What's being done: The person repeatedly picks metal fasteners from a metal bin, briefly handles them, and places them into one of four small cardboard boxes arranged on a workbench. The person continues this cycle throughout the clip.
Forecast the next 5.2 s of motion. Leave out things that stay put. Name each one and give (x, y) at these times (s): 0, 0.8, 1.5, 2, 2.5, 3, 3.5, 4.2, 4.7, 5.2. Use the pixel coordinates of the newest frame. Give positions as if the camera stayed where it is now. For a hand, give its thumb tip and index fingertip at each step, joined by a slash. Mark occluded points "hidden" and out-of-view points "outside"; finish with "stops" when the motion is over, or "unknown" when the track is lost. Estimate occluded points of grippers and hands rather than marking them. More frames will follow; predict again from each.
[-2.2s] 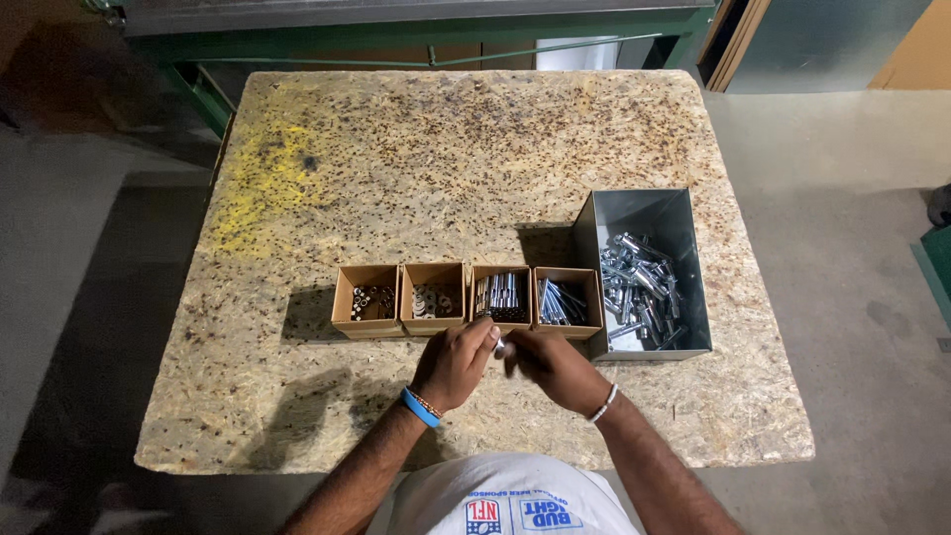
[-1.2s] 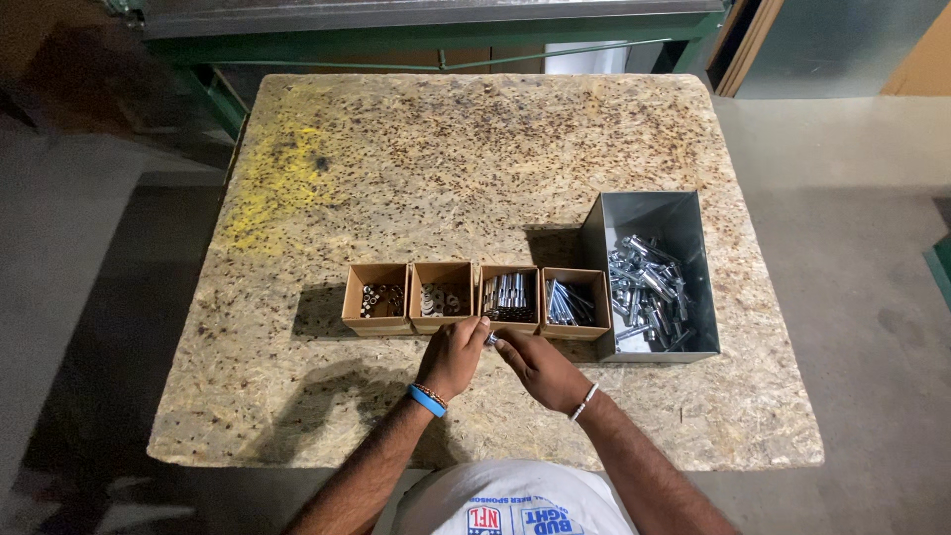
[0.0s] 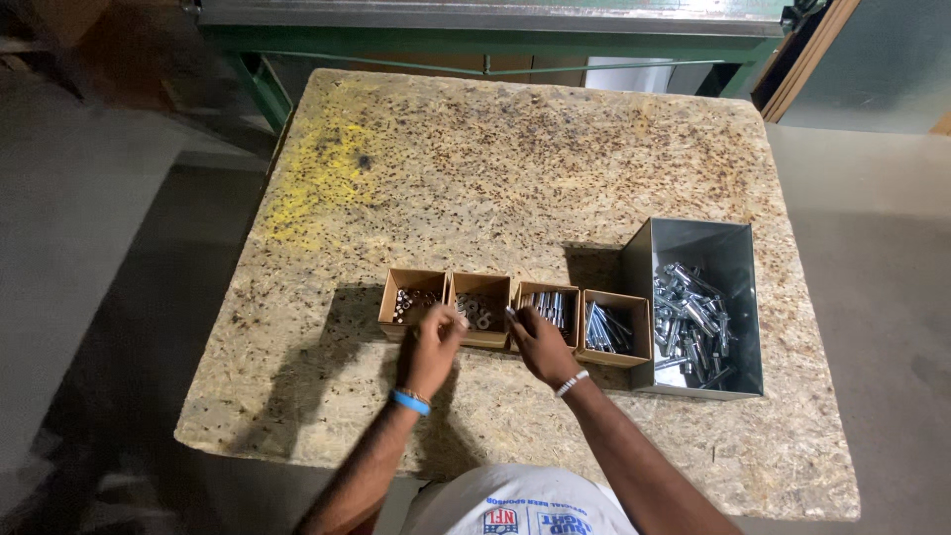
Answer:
silver anchor bolt: (511, 314) (575, 350) (610, 319) hidden hidden hidden hidden hidden hidden hidden
silver anchor bolt: hidden hidden hidden hidden hidden (619, 356) (568, 382) (528, 358) (525, 349) (514, 319)
left hand: (458, 326)/(458, 327) (538, 304)/(529, 307) (527, 341)/(523, 368) (530, 355)/(521, 382) (538, 363)/(528, 388) (570, 371)/(568, 355) (554, 379)/(556, 378) (523, 340)/(514, 364) (513, 329)/(507, 356) (447, 297)/(446, 312)
right hand: (505, 330)/(510, 328) (573, 367)/(573, 354) (601, 332)/(608, 321) (690, 336)/(686, 329) (662, 377)/(658, 360) (643, 376)/(630, 339) (562, 383)/(561, 393) (537, 355)/(526, 365) (516, 364)/(525, 343) (512, 337)/(512, 315)

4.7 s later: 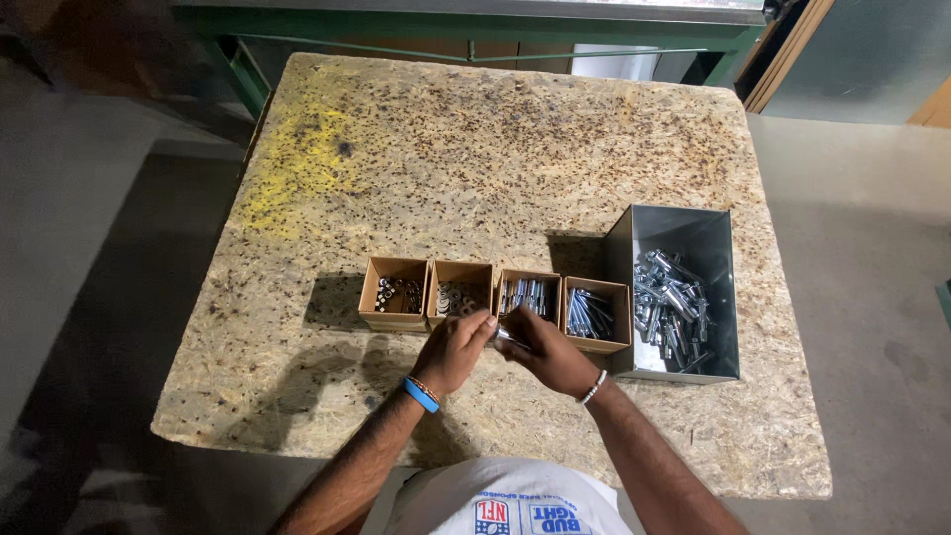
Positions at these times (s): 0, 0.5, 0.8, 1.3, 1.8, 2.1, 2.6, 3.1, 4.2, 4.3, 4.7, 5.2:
silver anchor bolt: (507, 337) (496, 308) (489, 301) (512, 344) (560, 351) (606, 326) hidden hidden hidden hidden hidden hidden
silver anchor bolt: hidden hidden hidden hidden hidden hidden hidden hidden (574, 355) (551, 364) (503, 383) (477, 357)
left hand: (494, 318)/(488, 345) (429, 287)/(427, 302) (410, 303)/(398, 285) (513, 342)/(513, 351) (521, 290)/(511, 291) (504, 289)/(498, 290) (490, 327)/(488, 340) (503, 351)/(500, 370) (543, 364)/(548, 335) (535, 362)/(544, 346) (496, 368)/(485, 372) (473, 337)/(464, 360)
right hand: (498, 352)/(506, 332) (494, 326)/(494, 304) (479, 309)/(476, 299) (510, 369)/(507, 346) (563, 366)/(558, 348) (601, 337)/(606, 327) (608, 305)/(604, 295) (655, 337)/(659, 334) (599, 359)/(583, 370) (569, 362)/(544, 369) (496, 396)/(506, 373) (488, 364)/(468, 357)

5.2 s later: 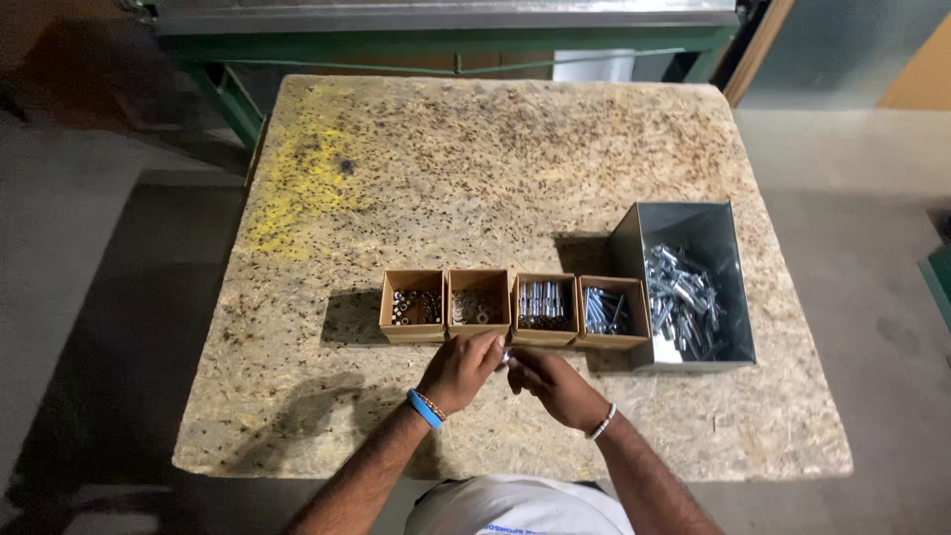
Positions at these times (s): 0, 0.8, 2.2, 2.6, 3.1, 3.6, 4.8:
silver anchor bolt: (505, 358) (525, 339) (587, 334) (603, 295) hidden hidden hidden
left hand: (501, 338)/(493, 362) (501, 319)/(496, 342) (530, 294)/(526, 296) (535, 303)/(525, 301) (522, 356)/(515, 369) (539, 346)/(521, 365) (543, 364)/(544, 356)
right hand: (517, 363)/(495, 359) (526, 350)/(525, 327) (588, 356)/(584, 339) (598, 306)/(604, 296) (687, 309)/(694, 308) (648, 322)/(673, 319) (557, 361)/(561, 382)

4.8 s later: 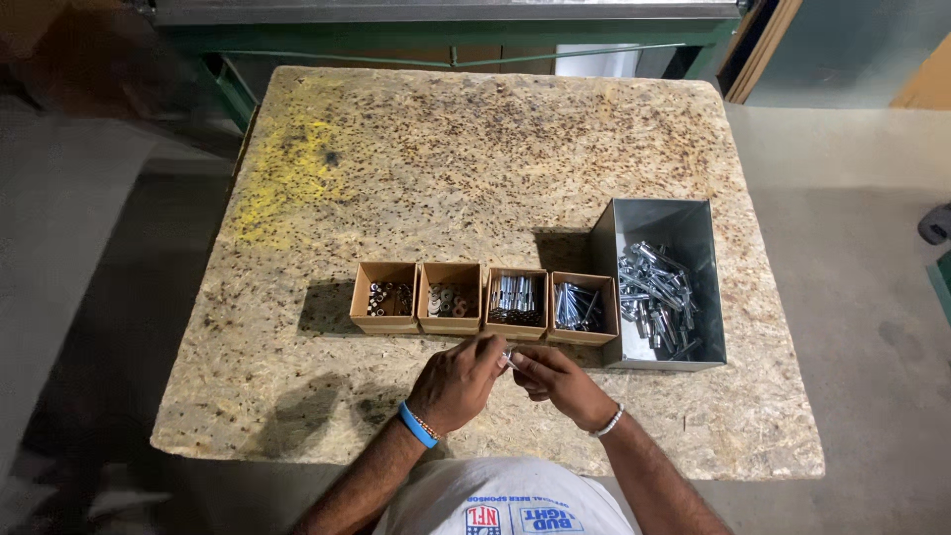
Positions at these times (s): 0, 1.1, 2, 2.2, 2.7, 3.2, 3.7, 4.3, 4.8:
silver anchor bolt: (510, 358) (494, 352) (472, 341) (471, 337) (461, 312) (471, 298) (491, 335) (576, 320) hidden
left hand: (498, 358)/(502, 351) (486, 333)/(479, 353) (465, 325)/(460, 344) (462, 323)/(456, 340) (435, 303)/(433, 329) (392, 300)/(387, 287) (487, 337)/(493, 346) (515, 285)/(507, 290) (492, 281)/(485, 295)
right hand: (514, 356)/(517, 377) (498, 364)/(486, 353) (479, 347)/(472, 350) (472, 357)/(469, 339) (460, 327)/(462, 310) (470, 312)/(474, 289) (486, 342)/(480, 329) (564, 336)/(566, 325) (566, 307)/(567, 294)

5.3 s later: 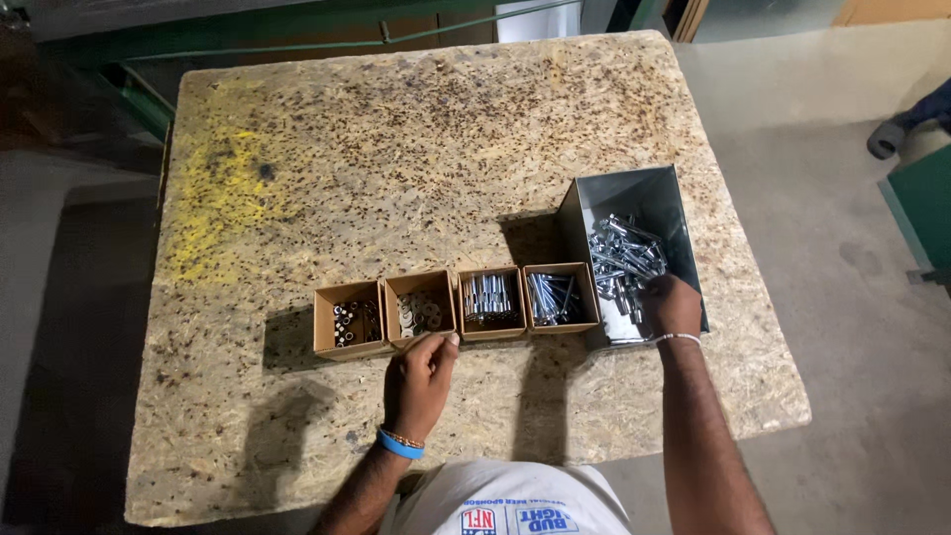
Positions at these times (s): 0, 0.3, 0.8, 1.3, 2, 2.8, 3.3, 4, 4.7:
silver anchor bolt: hidden hidden hidden (505, 312) (490, 331) (479, 314) (476, 320) (468, 324) (449, 301)
left hand: (454, 335)/(452, 364) (461, 342)/(451, 373) (457, 342)/(456, 362) (480, 326)/(491, 299) (481, 327)/(485, 327) (471, 293)/(462, 322) (463, 298)/(455, 326) (449, 303)/(448, 331) (350, 326)/(346, 298)
right hand: (645, 292)/(646, 287) (626, 275)/(647, 265) (635, 256)/(645, 255) (526, 307)/(511, 312) (493, 332)/(486, 337) (486, 328)/(479, 320) (475, 331)/(480, 315) (464, 334)/(465, 323) (438, 309)/(447, 296)

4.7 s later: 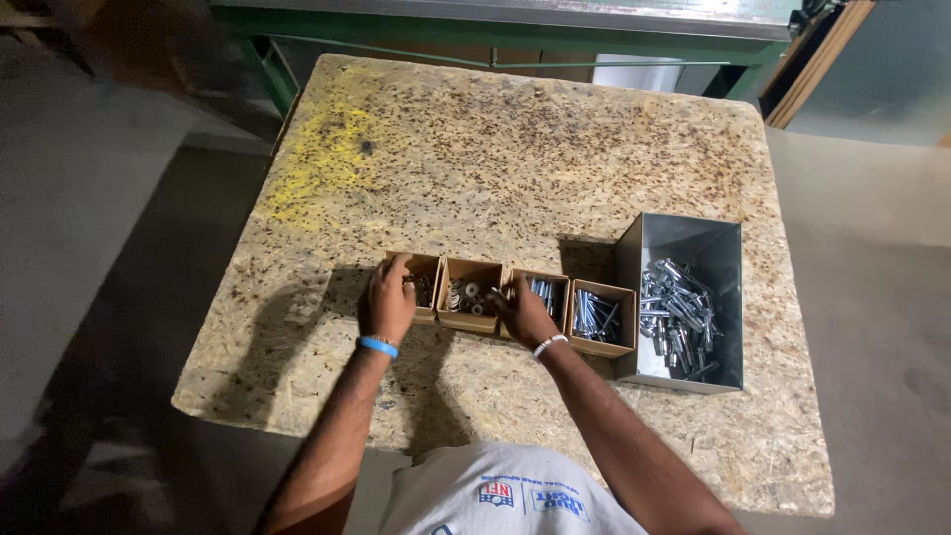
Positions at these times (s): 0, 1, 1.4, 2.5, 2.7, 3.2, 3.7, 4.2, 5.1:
silver anchor bolt: (499, 294) (610, 321) (607, 305) hidden hidden hidden hidden hidden hidden
silver anchor bolt: hidden hidden hidden hidden hidden (616, 308) (553, 346) (538, 348) (535, 343)
left hand: (408, 290)/(411, 264) (534, 285)/(526, 288) (527, 290)/(517, 305) (512, 329)/(507, 346) (508, 328)/(504, 348) (543, 332)/(542, 329) (547, 340)/(541, 338) (525, 328)/(527, 341) (520, 321)/(524, 339)
right hand: (488, 298)/(498, 290) (609, 332)/(612, 324) (605, 318)/(611, 307) (657, 316)/(654, 296) (666, 316)/(669, 308) (642, 321)/(635, 311) (561, 340)/(563, 362) (535, 349)/(527, 340) (523, 359)/(532, 345)

